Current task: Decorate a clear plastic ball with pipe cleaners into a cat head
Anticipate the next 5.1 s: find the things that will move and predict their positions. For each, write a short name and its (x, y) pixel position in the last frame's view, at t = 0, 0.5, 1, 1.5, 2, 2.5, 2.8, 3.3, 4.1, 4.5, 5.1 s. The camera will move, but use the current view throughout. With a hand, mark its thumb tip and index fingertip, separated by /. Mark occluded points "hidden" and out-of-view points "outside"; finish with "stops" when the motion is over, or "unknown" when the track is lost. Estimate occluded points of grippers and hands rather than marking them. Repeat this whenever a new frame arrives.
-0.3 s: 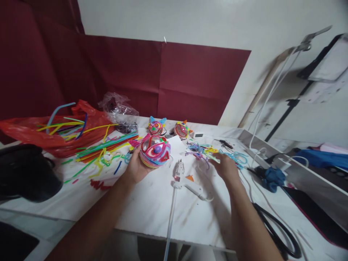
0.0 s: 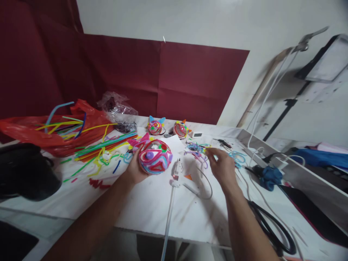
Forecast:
clear ball decorated with pink, red and blue pipe cleaners: (155, 157) (162, 163) (169, 155) (163, 157) (163, 156) (164, 164) (168, 154) (163, 154) (163, 156) (162, 156) (158, 155)
left hand: (145, 144)/(157, 144) (152, 150)/(164, 160) (155, 152)/(163, 154) (161, 160)/(161, 149) (157, 158)/(159, 147) (156, 154)/(158, 149) (157, 155)/(157, 149) (155, 150)/(157, 146) (159, 154)/(154, 144) (160, 156)/(154, 144) (157, 154)/(151, 142)
right hand: (206, 154)/(203, 150) (163, 183)/(167, 147) (163, 168)/(177, 145) (162, 170)/(174, 144) (172, 165)/(182, 143) (174, 157)/(169, 157) (178, 153)/(175, 153) (168, 163)/(171, 153) (168, 165)/(168, 154) (166, 168)/(167, 155) (169, 164)/(173, 150)

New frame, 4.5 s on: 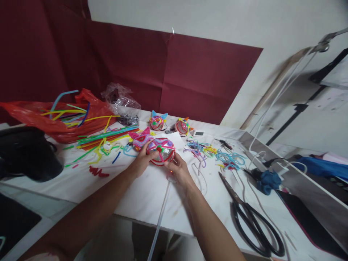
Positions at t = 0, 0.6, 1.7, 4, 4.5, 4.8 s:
clear ball decorated with pink, red and blue pipe cleaners: (161, 151) (157, 149) (152, 141) (145, 135) (147, 136) (148, 137)
left hand: (158, 150)/(153, 139) (155, 148)/(151, 136) (150, 142)/(143, 130) (142, 135)/(139, 123) unknown
right hand: (163, 162)/(165, 150) (167, 159)/(172, 146) (186, 156)/(186, 158) unknown

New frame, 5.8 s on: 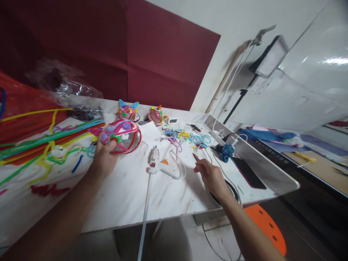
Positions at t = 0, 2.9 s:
right hand: (197, 165)/(196, 168) (240, 167)/(253, 171)

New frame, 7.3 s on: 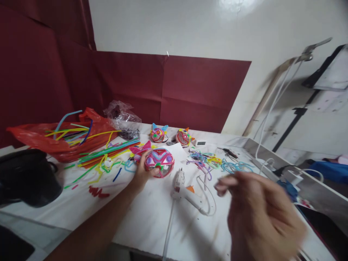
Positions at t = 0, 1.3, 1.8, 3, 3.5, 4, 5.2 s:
clear ball decorated with pink, red and blue pipe cleaners: (159, 162) (168, 173) (169, 176) (170, 178) (154, 156) (157, 158) (150, 155)
left hand: (159, 168)/(152, 151) (168, 192)/(157, 153) (168, 196)/(158, 153) (168, 202)/(161, 152) (155, 170)/(142, 141) (158, 169)/(146, 142) (150, 170)/(135, 139)

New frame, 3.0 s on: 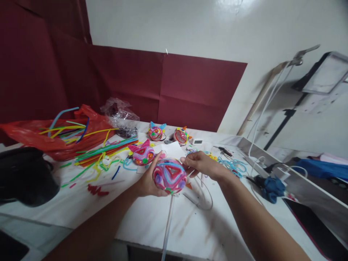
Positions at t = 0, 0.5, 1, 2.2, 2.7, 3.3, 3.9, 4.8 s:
clear ball decorated with pink, red and blue pipe cleaners: (170, 176) (154, 155) (157, 157) (150, 154) (155, 158) (160, 164) (161, 166) (164, 169)
left hand: (168, 198)/(161, 150) (155, 168)/(141, 140) (158, 167)/(145, 141) (151, 168)/(134, 137) (153, 171)/(141, 141) (157, 178)/(149, 144) (157, 179)/(151, 145) (162, 181)/(154, 149)
right hand: (176, 160)/(185, 170) (197, 161)/(200, 169) (219, 175)/(214, 174) (171, 157)/(165, 156) (164, 154)/(163, 154) (182, 151)/(181, 149) (173, 156)/(177, 143) (175, 160)/(180, 157)

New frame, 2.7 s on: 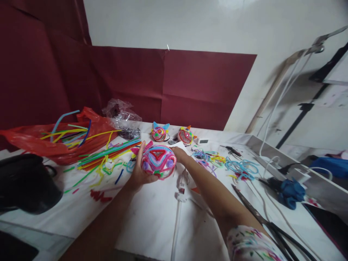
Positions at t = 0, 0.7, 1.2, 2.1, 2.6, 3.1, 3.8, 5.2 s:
clear ball decorated with pink, red and blue pipe cleaners: (159, 161) (164, 168) (166, 171) (169, 174) (169, 176) stops
pink pipe cleaner ear piece: hidden (187, 156) (184, 156) (187, 160) (187, 163) (185, 164) (185, 164) (181, 167)
left hand: (158, 176)/(144, 143) (161, 183)/(152, 145) (162, 185)/(154, 146) (167, 186)/(158, 151) (168, 190)/(162, 153) (167, 192)/(167, 158) (166, 191)/(167, 157) (165, 178)/(165, 157)
right hand: (168, 156)/(167, 155) (188, 154)/(186, 152) (179, 159)/(182, 144) (180, 163)/(186, 159) (178, 167)/(184, 163) (180, 166)/(182, 161) (181, 164)/(184, 163) (180, 166)/(182, 164)

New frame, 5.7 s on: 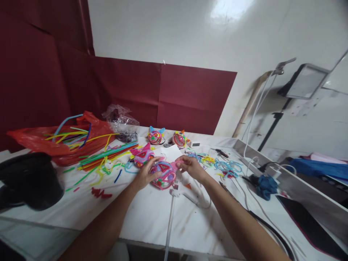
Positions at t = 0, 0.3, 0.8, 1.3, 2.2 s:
left hand: (162, 172)/(161, 159) (138, 157)/(132, 151) (128, 156)/(121, 152) (133, 156)/(133, 152) (152, 164)/(155, 164)

